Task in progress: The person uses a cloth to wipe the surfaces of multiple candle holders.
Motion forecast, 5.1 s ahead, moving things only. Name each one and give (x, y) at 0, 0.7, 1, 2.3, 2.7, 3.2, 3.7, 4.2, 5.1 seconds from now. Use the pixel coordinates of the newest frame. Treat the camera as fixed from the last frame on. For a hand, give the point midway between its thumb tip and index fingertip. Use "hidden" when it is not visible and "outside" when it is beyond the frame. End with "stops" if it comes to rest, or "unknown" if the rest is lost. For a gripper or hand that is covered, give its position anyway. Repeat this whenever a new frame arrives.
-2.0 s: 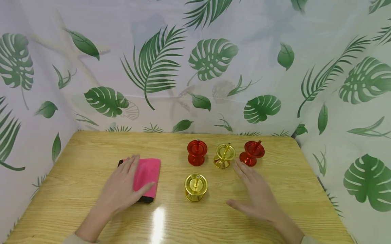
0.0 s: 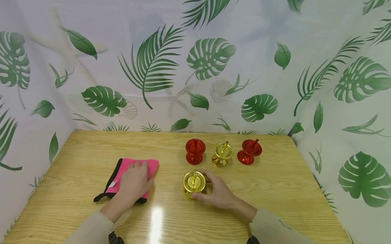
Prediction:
pink cloth with black trim: (131, 179) (134, 177) (145, 177) (187, 183) (187, 189) (186, 189) (185, 192) (178, 210) (178, 193)
gold candle holder: (194, 184) (202, 183) (204, 183) (211, 184) (207, 188) (209, 189) (208, 189) (206, 192) (208, 190)
left hand: (159, 171) (156, 169) (158, 166) (197, 185) (199, 186) (195, 188) (197, 189) (200, 181) (192, 186)
right hand: (199, 177) (204, 176) (205, 176) (207, 180) (205, 183) (209, 184) (203, 186) (203, 184) (207, 185)

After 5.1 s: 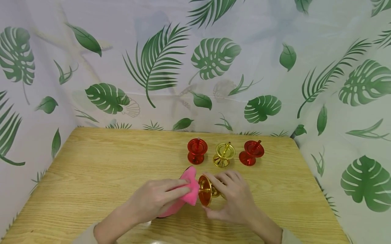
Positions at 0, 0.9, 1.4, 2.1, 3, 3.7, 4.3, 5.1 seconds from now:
pink cloth with black trim: (182, 194) (181, 199) (181, 197) (182, 200) (179, 197) (183, 201) (178, 194) (181, 202)
gold candle holder: (210, 190) (210, 186) (209, 187) (208, 185) (208, 188) (206, 187) (207, 187) (203, 183)
left hand: (194, 186) (195, 184) (195, 183) (199, 184) (190, 180) (199, 184) (188, 182) (193, 181)
right hand: (209, 185) (205, 178) (208, 176) (207, 174) (209, 177) (206, 175) (209, 175) (207, 171)

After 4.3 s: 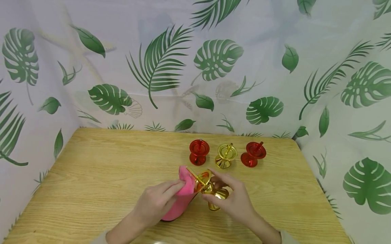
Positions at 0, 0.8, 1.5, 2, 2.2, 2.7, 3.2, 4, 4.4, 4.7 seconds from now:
pink cloth with black trim: (181, 195) (184, 203) (185, 202) (176, 201) (173, 200) (168, 191) (181, 189) (186, 185) (183, 187) (188, 187)
gold candle holder: (210, 188) (206, 184) (205, 183) (217, 181) (217, 184) (214, 195) (208, 199) stops
left hand: (190, 183) (195, 182) (194, 183) (183, 182) (179, 181) (177, 173) (196, 177) (201, 189) (199, 194) (198, 190)
right hand: (211, 176) (209, 172) (210, 171) (218, 174) (217, 178) (216, 189) (211, 193) stops

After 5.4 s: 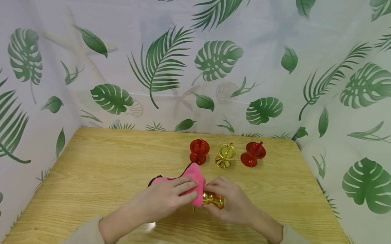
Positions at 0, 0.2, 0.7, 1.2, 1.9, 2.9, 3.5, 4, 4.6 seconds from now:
pink cloth with black trim: (184, 185) (182, 186) (188, 188) (169, 190) (183, 194) (192, 199) stops
gold candle holder: (208, 199) (208, 196) (207, 198) (211, 192) (208, 175) (207, 179) stops
left hand: (197, 189) (198, 192) (196, 190) (181, 168) (187, 172) (203, 179) (199, 178) (200, 179) (202, 181)
right hand: (207, 192) (207, 191) (206, 193) (213, 186) (215, 169) (212, 174) (213, 174) stops

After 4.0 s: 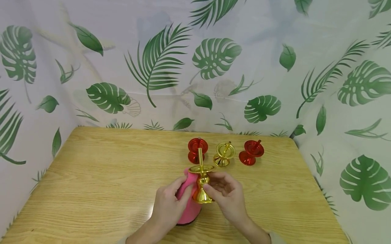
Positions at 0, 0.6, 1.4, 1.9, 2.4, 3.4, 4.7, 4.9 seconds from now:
pink cloth with black trim: (189, 200) (189, 199) (188, 201) (189, 199) (188, 199) (183, 198) (144, 178) (144, 178)
gold candle holder: (203, 181) (205, 179) (204, 182) (206, 180) (205, 181) (205, 186) (191, 182) (191, 182)
left hand: (198, 178) (200, 181) (199, 178) (202, 181) (200, 178) (194, 182) (148, 159) (148, 159)
right hand: (212, 176) (213, 175) (213, 177) (212, 174) (212, 175) (211, 170) (198, 171) (198, 171)

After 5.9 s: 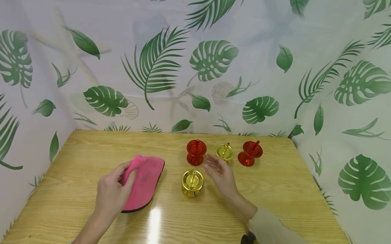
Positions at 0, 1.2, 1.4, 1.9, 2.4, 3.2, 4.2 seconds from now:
pink cloth with black trim: (142, 183) (143, 184) (143, 184) (145, 184) (154, 187) (178, 212) (188, 205)
red candle holder: (195, 152) (194, 151) (194, 147) (203, 146) (217, 163) (215, 199) (214, 204)
left hand: (148, 164) (149, 165) (148, 165) (150, 165) (158, 168) (189, 188) (204, 203)
right hand: (211, 157) (201, 145) (200, 141) (209, 140) (218, 157) (212, 190) (211, 199)

